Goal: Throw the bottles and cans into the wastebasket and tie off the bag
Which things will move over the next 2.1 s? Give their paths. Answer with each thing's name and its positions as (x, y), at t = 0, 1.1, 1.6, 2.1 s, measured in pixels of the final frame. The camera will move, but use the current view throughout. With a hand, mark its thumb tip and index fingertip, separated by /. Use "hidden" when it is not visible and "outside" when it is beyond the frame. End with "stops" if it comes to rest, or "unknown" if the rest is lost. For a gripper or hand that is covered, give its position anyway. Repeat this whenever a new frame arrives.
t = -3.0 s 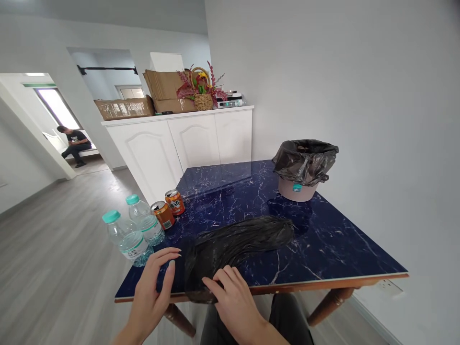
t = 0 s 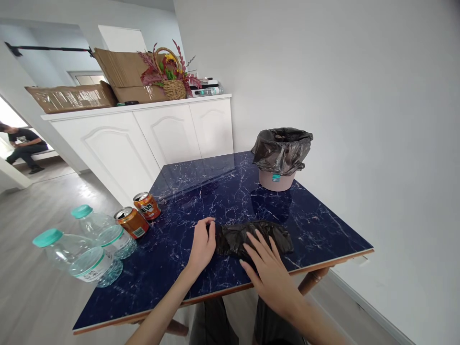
flat black plastic trash bag: (254, 238) (288, 207) (294, 209) (294, 209)
left hand: (214, 223)/(215, 221) (214, 227)/(214, 225) (196, 250)/(200, 243) (179, 253)/(185, 257)
right hand: (243, 262)/(240, 243) (295, 214)/(289, 207) (265, 239)/(259, 231) (250, 236)/(249, 241)

